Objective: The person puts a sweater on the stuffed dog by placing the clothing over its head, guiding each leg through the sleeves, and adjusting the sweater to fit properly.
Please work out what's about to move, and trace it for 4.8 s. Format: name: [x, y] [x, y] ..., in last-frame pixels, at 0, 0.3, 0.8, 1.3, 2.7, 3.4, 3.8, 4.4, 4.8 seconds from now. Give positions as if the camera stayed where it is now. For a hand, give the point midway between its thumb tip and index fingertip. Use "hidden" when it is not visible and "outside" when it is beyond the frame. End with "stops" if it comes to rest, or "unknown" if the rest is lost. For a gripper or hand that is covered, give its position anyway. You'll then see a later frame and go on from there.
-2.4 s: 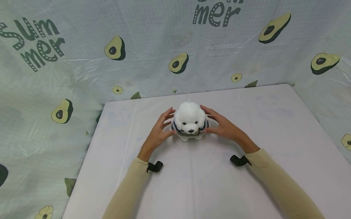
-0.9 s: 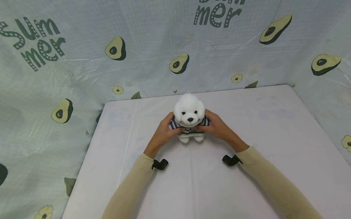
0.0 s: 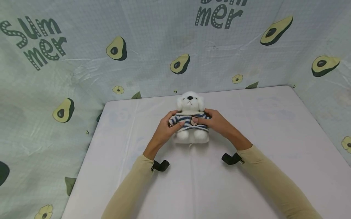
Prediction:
navy and white striped toy sweater: [190, 122] [190, 121] [190, 116] [189, 114] [192, 116] [193, 119] [195, 121] stops
left hand: [180, 117] [180, 117] [177, 115] [174, 113] [190, 119] stops
right hand: [192, 116] [193, 116] [196, 114] [197, 112] [197, 118] [196, 119] [200, 119] [200, 119] [199, 122]

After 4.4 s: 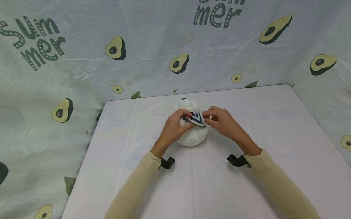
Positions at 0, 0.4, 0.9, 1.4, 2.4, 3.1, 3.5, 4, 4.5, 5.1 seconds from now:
left hand: [190, 121] [190, 120] [191, 123] [194, 127] [195, 128] [195, 118] [195, 119] [195, 117] [191, 120] [179, 119]

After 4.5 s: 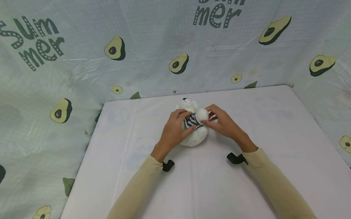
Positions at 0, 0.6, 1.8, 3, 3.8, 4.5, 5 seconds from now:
navy and white striped toy sweater: [191, 122] [191, 120] [186, 116] [189, 120] stops
left hand: [191, 120] [179, 119] [180, 124] [188, 131] [179, 122] [183, 123] [180, 123]
right hand: [200, 118] [195, 115] [186, 120] [189, 120] stops

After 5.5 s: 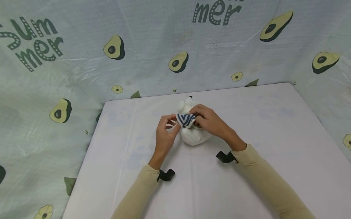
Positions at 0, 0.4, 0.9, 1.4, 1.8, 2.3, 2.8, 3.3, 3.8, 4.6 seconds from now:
left hand: [177, 120] [177, 121] [174, 121] [177, 120] [176, 120] [177, 127] [175, 131] [175, 123] [170, 120] [173, 131]
right hand: [190, 116] [183, 120] [182, 119] [182, 117] [183, 118] [181, 119] [180, 120] [184, 117] [191, 113] [201, 125]

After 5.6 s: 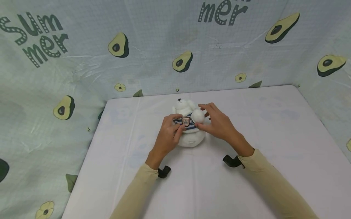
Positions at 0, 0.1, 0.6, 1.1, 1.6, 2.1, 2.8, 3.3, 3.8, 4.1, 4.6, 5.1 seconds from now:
white stuffed dog: [189, 123] [189, 123] [189, 123] [189, 123] [192, 123] [193, 120] [191, 111] [191, 110] [192, 114] [191, 115] stops
navy and white striped toy sweater: [188, 123] [188, 123] [188, 124] [190, 124] [193, 123] [194, 123] [193, 124] [193, 124] [193, 129] stops
left hand: [182, 128] [182, 128] [175, 116] [179, 120] [180, 117] [181, 115] [183, 115] [183, 116] [182, 119] [182, 120] [181, 126] [175, 123]
right hand: [195, 115] [196, 117] [197, 120] [196, 114] [198, 115] [200, 112] [194, 113] [194, 115] [195, 116] [194, 119] [197, 121] [201, 121]

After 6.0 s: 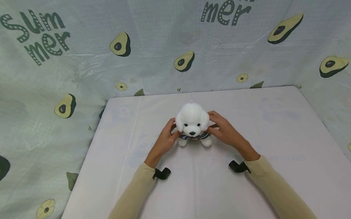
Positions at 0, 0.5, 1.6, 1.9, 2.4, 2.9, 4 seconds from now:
navy and white striped toy sweater: [194, 137] [204, 139] [205, 140] [205, 140] [204, 139] [201, 138] [198, 131]
left hand: [180, 125] [181, 128] [179, 130] [179, 130] [181, 133] [180, 127] [178, 121]

